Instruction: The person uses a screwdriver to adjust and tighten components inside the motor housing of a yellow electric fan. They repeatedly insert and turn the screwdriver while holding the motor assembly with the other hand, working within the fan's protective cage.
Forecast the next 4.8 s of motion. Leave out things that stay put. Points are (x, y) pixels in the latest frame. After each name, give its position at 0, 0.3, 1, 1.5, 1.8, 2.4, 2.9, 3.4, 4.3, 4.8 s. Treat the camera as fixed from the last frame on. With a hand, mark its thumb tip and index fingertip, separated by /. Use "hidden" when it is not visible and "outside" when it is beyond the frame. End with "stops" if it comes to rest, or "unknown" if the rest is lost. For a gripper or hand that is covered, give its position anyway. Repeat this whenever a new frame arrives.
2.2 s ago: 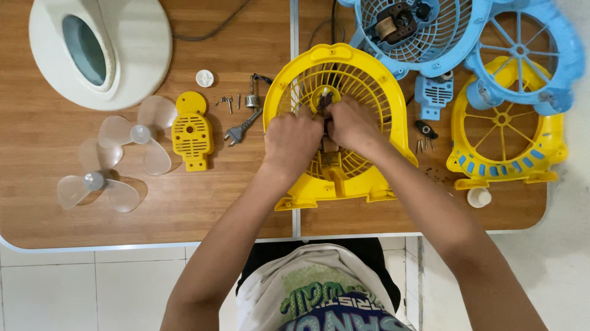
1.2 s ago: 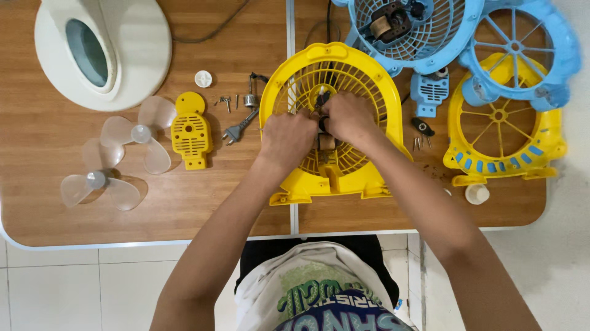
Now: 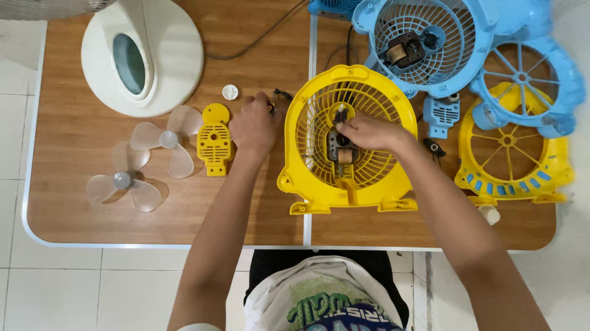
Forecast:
orange and black screwdriver: hidden hidden (344, 134) (352, 143) (356, 147) (350, 144) hidden hidden (342, 126) hidden
metal motor rotor with shaft: (270, 108) (276, 112) (353, 136) hidden hidden hidden hidden hidden hidden hidden
left hand: (282, 110)/(265, 106) (284, 117)/(268, 117) (352, 150)/(352, 128) (350, 157)/(354, 137) (356, 160)/(361, 141) (351, 149)/(354, 141) (347, 145)/(341, 131) (343, 141)/(339, 127) (340, 133)/(342, 122) (332, 134)/(331, 134)
right hand: (338, 125)/(343, 133) (334, 131)/(346, 141) (344, 127)/(348, 134) (338, 114)/(348, 138) (344, 109)/(340, 137) (344, 107)/(340, 132) (348, 107)/(339, 127) (344, 104)/(339, 129) (347, 150)/(344, 140) (345, 151)/(342, 133)

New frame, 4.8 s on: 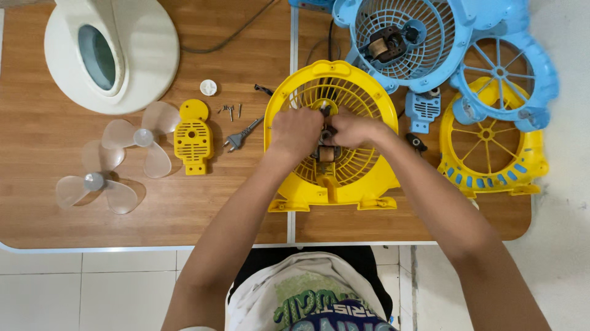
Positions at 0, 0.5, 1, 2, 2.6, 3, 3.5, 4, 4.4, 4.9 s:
metal motor rotor with shaft: hidden hidden hidden hidden (335, 122) (335, 112) stops
left hand: (310, 127)/(310, 128) (314, 133)/(312, 130) (321, 140)/(314, 132) (323, 137)/(323, 123) (331, 129)/(330, 117) (327, 120)/(327, 105) stops
right hand: (325, 144)/(321, 127) (325, 140)/(325, 130) (327, 142)/(329, 129) (330, 146)/(327, 134) (337, 136)/(330, 139) (332, 138)/(332, 136) (329, 137)/(329, 128) (329, 139)/(326, 125) (331, 141)/(327, 135) (333, 143)/(321, 128)

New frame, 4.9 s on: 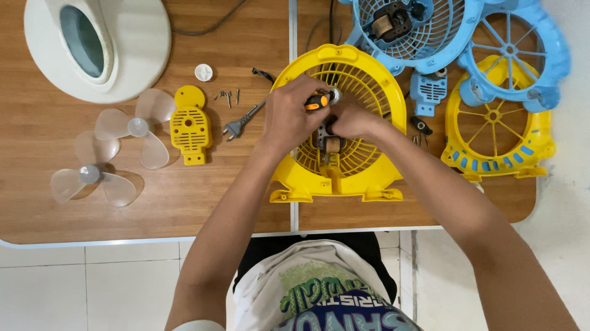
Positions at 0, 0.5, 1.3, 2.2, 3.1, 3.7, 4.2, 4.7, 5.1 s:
right hand: (334, 128)/(321, 112) (334, 128)/(328, 122) (333, 130)/(328, 128) (330, 133)/(328, 123) (331, 132)/(328, 126) stops

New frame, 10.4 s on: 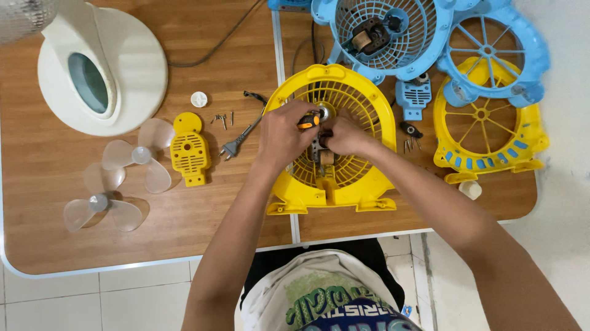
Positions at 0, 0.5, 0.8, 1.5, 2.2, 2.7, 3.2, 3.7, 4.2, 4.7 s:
metal motor rotor with shaft: (323, 113) (323, 114) (323, 114) (322, 114) (325, 114) (322, 120) (317, 124) stops
left hand: (317, 126)/(316, 109) (317, 125)/(315, 109) (316, 126)/(314, 110) (319, 129)/(315, 112) (316, 123)/(317, 109) (319, 131)/(318, 117) (318, 137)/(311, 123) stops

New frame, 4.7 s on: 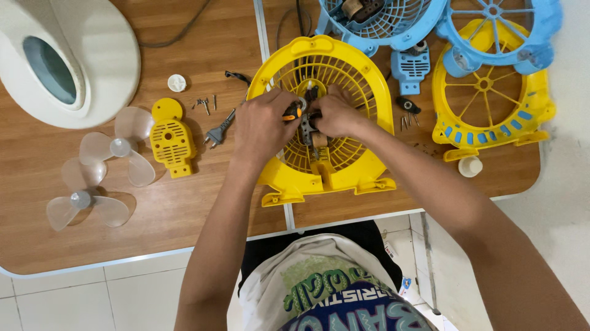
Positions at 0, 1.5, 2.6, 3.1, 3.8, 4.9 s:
left hand: (301, 117)/(295, 103) (301, 120)/(295, 105) (297, 117)/(290, 106) (296, 119)/(293, 105) (298, 126)/(291, 109) (283, 113)/(286, 97)
right hand: (316, 126)/(311, 114) (316, 126)/(310, 113) (318, 125)/(313, 117) (316, 127)/(311, 115) (327, 120)/(318, 117) (331, 114)/(322, 99)

